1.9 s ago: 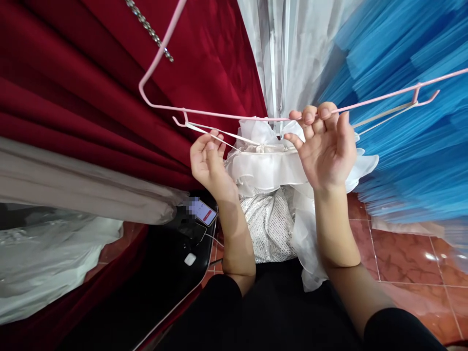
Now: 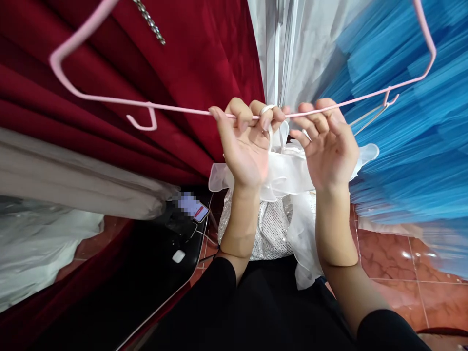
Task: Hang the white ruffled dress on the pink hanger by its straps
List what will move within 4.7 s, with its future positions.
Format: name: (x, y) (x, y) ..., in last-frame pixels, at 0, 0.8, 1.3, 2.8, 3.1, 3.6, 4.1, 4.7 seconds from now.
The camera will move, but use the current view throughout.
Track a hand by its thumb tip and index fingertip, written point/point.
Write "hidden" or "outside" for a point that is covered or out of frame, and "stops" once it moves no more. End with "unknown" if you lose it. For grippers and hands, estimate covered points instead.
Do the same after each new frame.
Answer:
pink clothes hanger: (282, 116) (270, 120) (273, 120) (308, 116) (302, 117) (301, 117) (298, 116) (283, 118)
left hand: (209, 103)/(246, 132) (197, 97)/(234, 121) (206, 95)/(238, 124) (177, 113)/(128, 94) (180, 116)/(155, 98) (233, 125)/(255, 134) (251, 108)/(265, 119) (240, 98)/(258, 111)
right hand: (335, 112)/(323, 114) (387, 123)/(377, 137) (409, 113)/(406, 109) (387, 98)/(347, 113) (367, 99)/(345, 114) (360, 104)/(341, 113) (364, 108)/(348, 104) (418, 121)/(452, 94)

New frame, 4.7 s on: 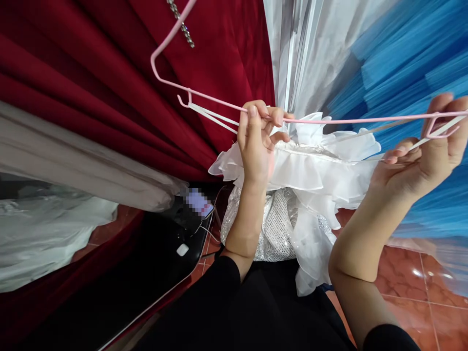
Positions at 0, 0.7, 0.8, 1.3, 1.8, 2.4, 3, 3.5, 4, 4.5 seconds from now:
pink clothes hanger: (294, 121) (290, 116) (293, 115) (297, 116) (308, 118) (314, 119) (324, 118) (312, 121) (287, 119) (282, 122)
white ruffled sequin dress: (289, 190) (283, 190) (283, 189) (277, 190) (272, 193) (274, 189) (283, 190) (292, 198) (290, 194) (288, 194)
left hand: (254, 101)/(270, 113) (253, 102)/(267, 116) (255, 103)/(270, 116) (265, 113)/(278, 114) (215, 131)/(215, 134) (141, 119)/(144, 113) (183, 124)/(180, 117) (257, 118)/(276, 122) (231, 112)/(252, 125) (230, 108)/(249, 125)

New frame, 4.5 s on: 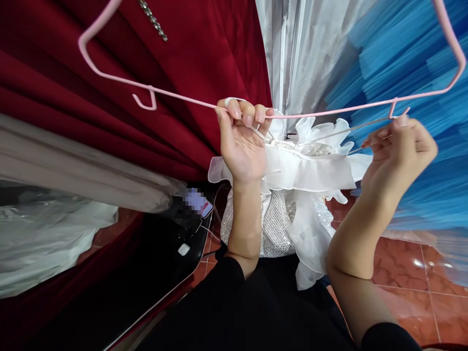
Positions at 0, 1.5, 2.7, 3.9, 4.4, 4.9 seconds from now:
pink clothes hanger: (274, 117) (300, 111) (310, 112) (301, 104) (291, 108) (298, 105)
white ruffled sequin dress: (284, 191) (271, 193) (281, 200) (275, 194) (252, 215) (257, 210)
left hand: (218, 104)/(240, 121) (168, 119)/(165, 106) (281, 223)/(280, 205) (244, 219)/(248, 200) (199, 227)/(200, 212) (188, 137)/(175, 129)
right hand: (402, 119)/(387, 136) (420, 69)/(383, 99) (452, 58)/(389, 100) (449, 57)/(383, 94) (403, 72)/(361, 103) (420, 73)/(369, 97)

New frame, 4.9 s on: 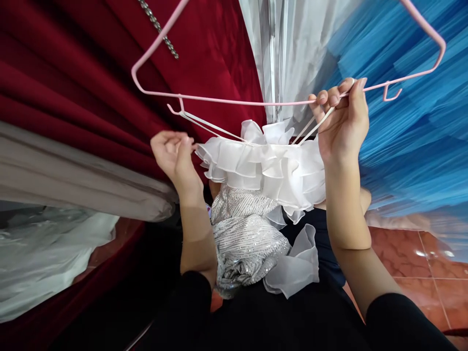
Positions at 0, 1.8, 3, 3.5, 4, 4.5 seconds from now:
pink clothes hanger: (289, 103) (289, 99) (284, 113) (277, 112) (259, 109) (263, 111)
left hand: (192, 140)/(179, 134) (184, 95)/(202, 108) unknown

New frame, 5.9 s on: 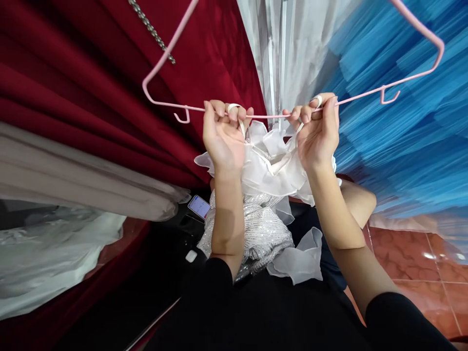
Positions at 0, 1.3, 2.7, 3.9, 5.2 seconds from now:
pink clothes hanger: (282, 116) (292, 112) (264, 115) (280, 113) (297, 114)
white ruffled sequin dress: (263, 200) (267, 196) (267, 192) (267, 191) (264, 188)
left hand: (205, 98)/(221, 116) (196, 141)/(190, 137) (211, 100)/(230, 105) (224, 114)/(246, 113) (154, 128)/(156, 119)
right hand: (340, 92)/(317, 104) (334, 89)/(321, 91) (386, 123)/(391, 101) (327, 88)/(316, 111) (345, 84)/(324, 114)

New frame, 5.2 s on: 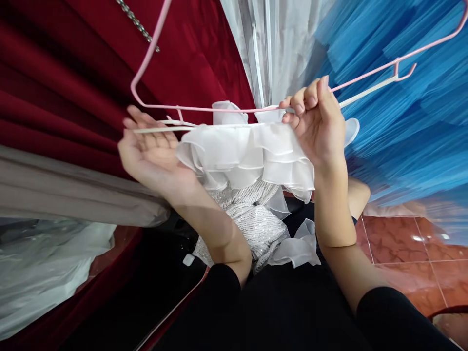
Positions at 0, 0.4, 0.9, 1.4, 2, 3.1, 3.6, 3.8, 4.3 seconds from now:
pink clothes hanger: (285, 106) (288, 105) (285, 104) (262, 104) (247, 107) (248, 113) (263, 114) (276, 105) (294, 100)
white ruffled sequin dress: (256, 185) (259, 185) (259, 186) (258, 192) (253, 188) (257, 189) (259, 190) (257, 191) (260, 195)
left hand: (131, 128)/(133, 119) (167, 125)/(155, 121) (170, 112)/(158, 119) (210, 109)/(218, 96) (167, 101)/(205, 114) (161, 100)/(203, 122) (177, 98)/(207, 119) (193, 99)/(219, 117) (205, 108)/(229, 107)
right hand: (331, 71)/(313, 105) (344, 61)/(312, 100) (350, 54)/(310, 98) (323, 68)/(298, 100) (362, 93)/(359, 84) (379, 83)/(375, 76) (356, 95)/(354, 94) (317, 94)/(313, 84) (329, 83)/(306, 95)

